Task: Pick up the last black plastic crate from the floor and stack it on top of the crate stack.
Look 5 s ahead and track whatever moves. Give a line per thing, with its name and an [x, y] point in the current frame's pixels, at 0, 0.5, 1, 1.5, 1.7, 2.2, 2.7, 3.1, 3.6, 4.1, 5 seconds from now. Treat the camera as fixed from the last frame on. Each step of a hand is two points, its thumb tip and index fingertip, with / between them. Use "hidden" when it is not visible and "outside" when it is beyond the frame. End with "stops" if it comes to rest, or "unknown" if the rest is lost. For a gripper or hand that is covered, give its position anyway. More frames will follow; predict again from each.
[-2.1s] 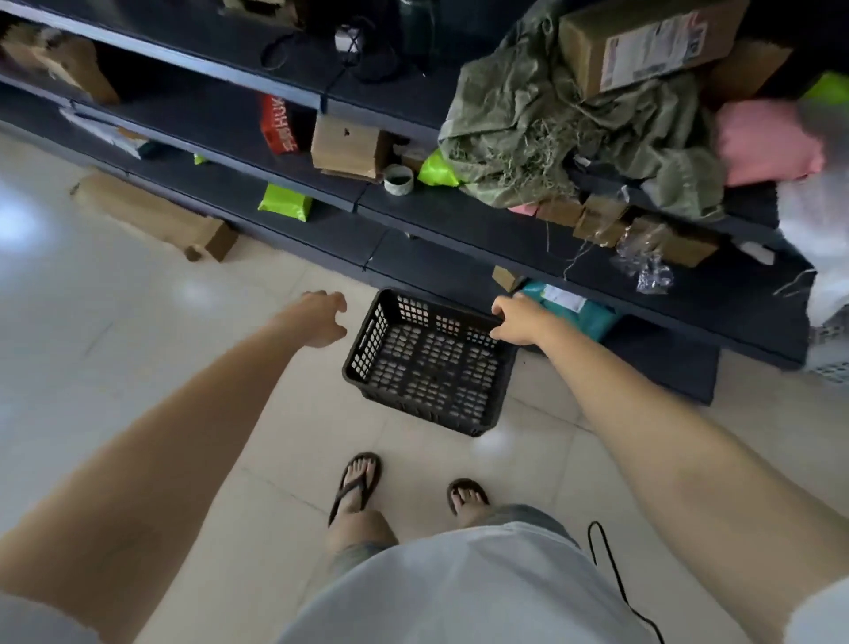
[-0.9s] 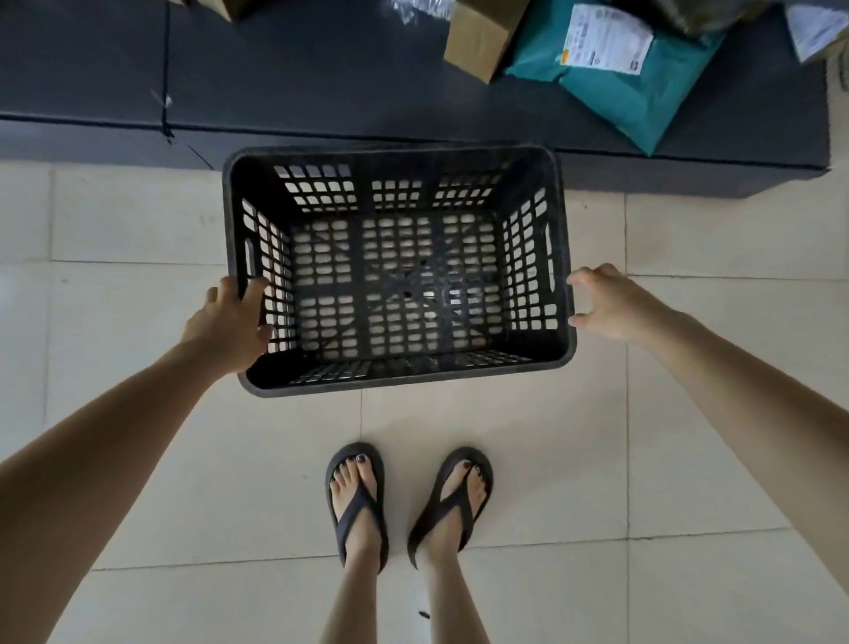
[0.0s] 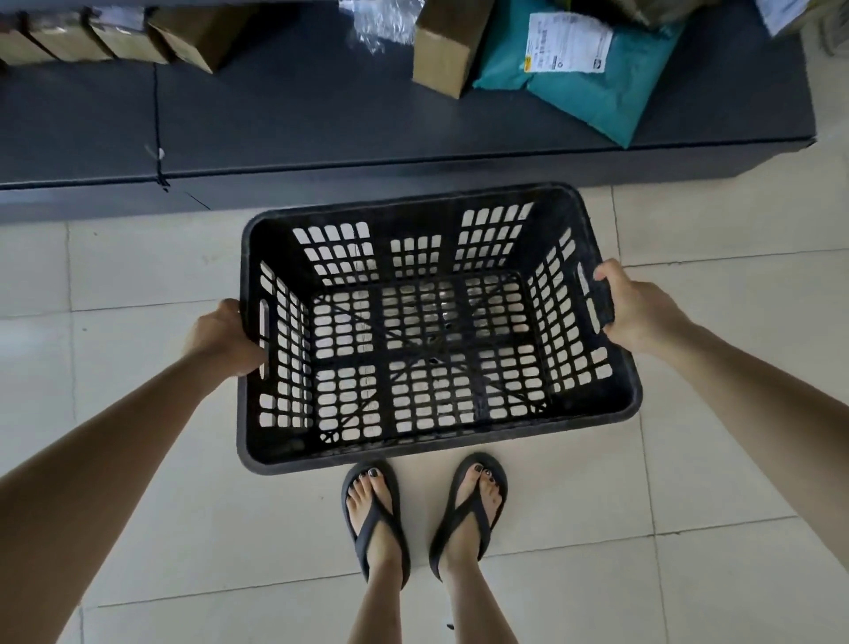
black plastic crate: [431, 332] [577, 363] outside outside outside hidden hidden hidden hidden hidden hidden
left hand: [247, 354]/[236, 310] [301, 379]/[303, 304] unknown
right hand: [617, 327]/[597, 278] outside unknown

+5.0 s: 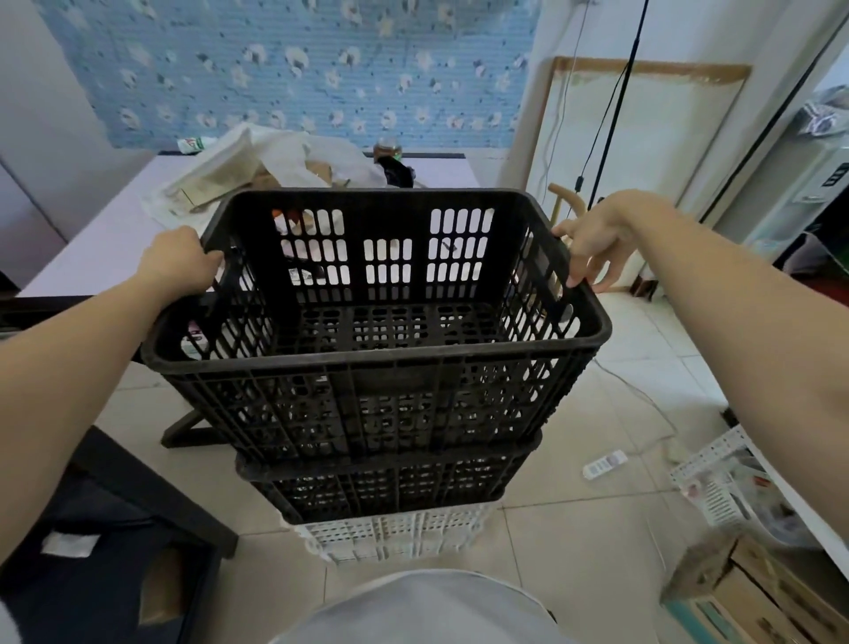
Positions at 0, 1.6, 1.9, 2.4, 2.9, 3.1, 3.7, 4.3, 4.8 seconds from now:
black plastic crate: [382, 329] [391, 328] [400, 330] [404, 330] [392, 335] [398, 333] [396, 306] stops
left hand: [217, 253]/[188, 259] [187, 434]/[184, 389] [257, 480]/[240, 431] [263, 484]/[245, 429] [262, 481]/[247, 438] [264, 478]/[242, 427] [285, 549]/[253, 515] [313, 509]/[298, 495] [312, 494]/[301, 499]
right hand: [577, 286]/[536, 253] [569, 444]/[550, 403] [514, 443]/[533, 404] [510, 445]/[531, 407] [510, 442]/[535, 404] [510, 441]/[537, 406] [512, 459]/[533, 441] [478, 493]/[489, 485] [477, 480]/[490, 483]

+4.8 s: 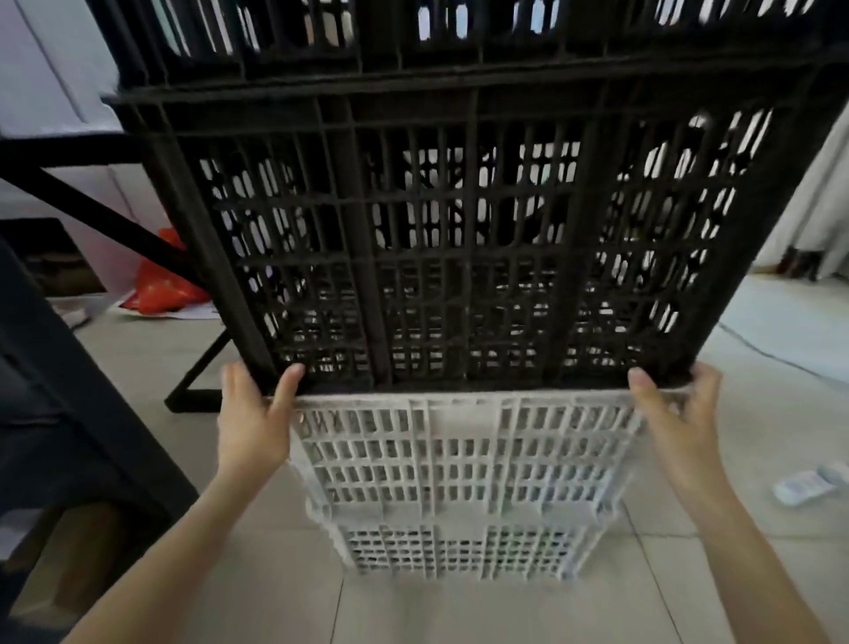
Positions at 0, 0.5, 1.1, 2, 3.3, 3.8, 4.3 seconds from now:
left hand: [295, 362]/[276, 376] [338, 500]/[291, 432] [347, 535]/[319, 490] [343, 523]/[306, 466] [314, 402]/[262, 351] [286, 335]/[232, 307] [182, 54]/outside
right hand: [632, 375]/[670, 368] [604, 496]/[629, 436] [584, 531]/[620, 516] [582, 543]/[613, 517] [610, 386]/[679, 374] unknown

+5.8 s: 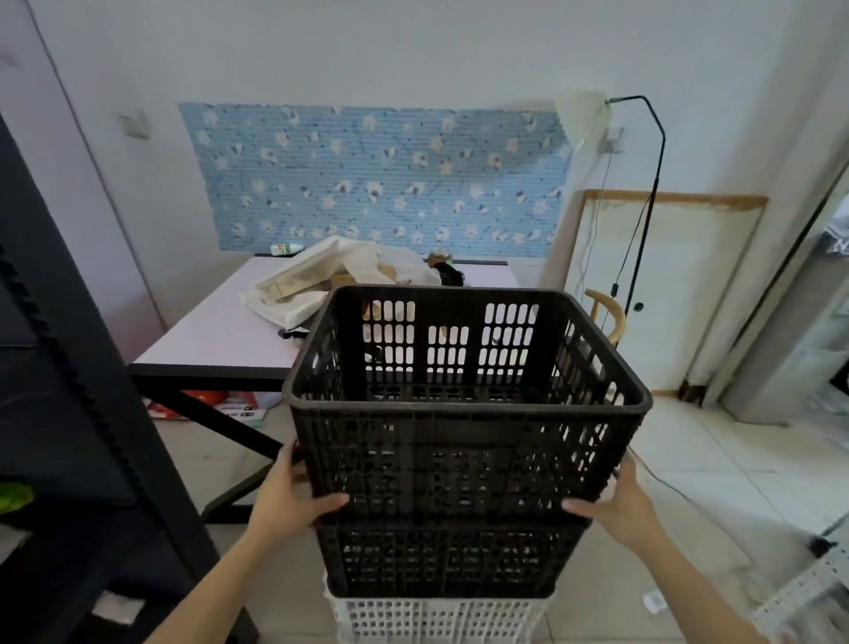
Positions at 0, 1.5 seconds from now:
left hand: [361, 497]/[304, 436] [365, 482]/[331, 449]
right hand: [550, 504]/[611, 449] [517, 483]/[556, 467]

